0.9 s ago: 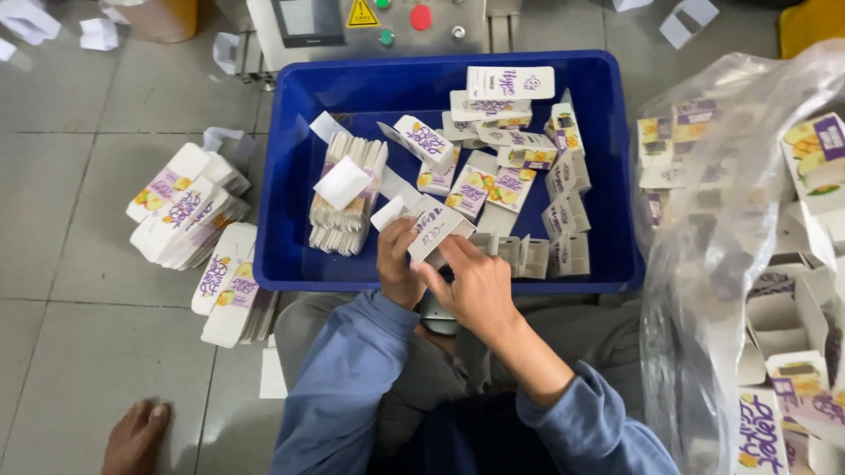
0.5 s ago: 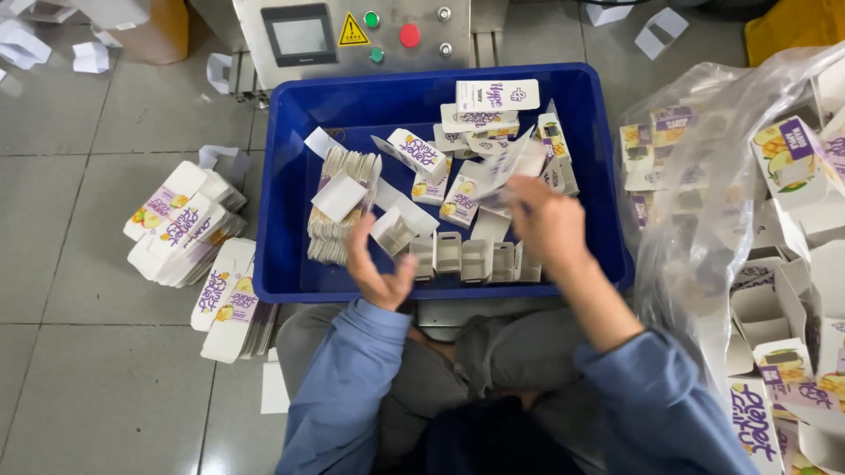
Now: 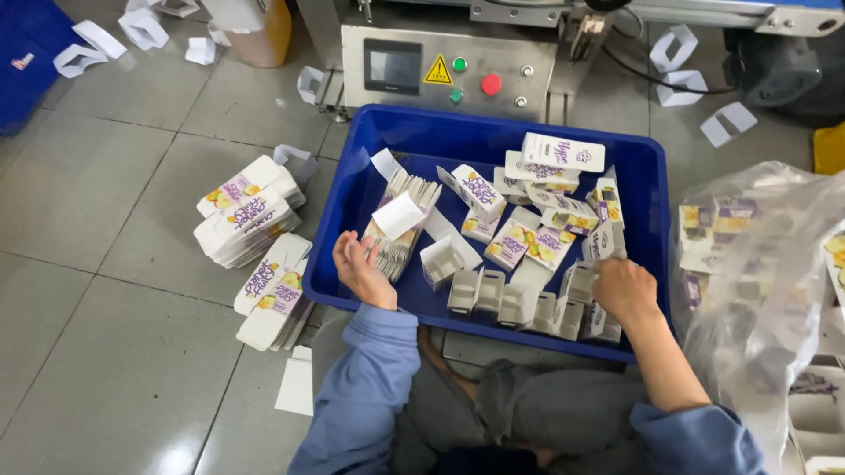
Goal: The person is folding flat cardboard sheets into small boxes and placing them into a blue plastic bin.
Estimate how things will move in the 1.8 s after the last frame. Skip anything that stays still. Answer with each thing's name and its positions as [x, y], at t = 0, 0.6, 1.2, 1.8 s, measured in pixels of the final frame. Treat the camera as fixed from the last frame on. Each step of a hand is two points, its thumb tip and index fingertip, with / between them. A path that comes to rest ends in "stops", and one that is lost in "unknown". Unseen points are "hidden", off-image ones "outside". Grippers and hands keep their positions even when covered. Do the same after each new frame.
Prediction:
white carton with purple and yellow print: [549, 247] [554, 232] [426, 245] [320, 254]
left hand: [351, 239]/[347, 234] [341, 231]/[337, 226] [445, 244]/[404, 214] [345, 234]/[317, 244]
right hand: [598, 277]/[605, 277] [534, 250]/[538, 234] [443, 226]/[430, 215] [418, 222]/[418, 225]

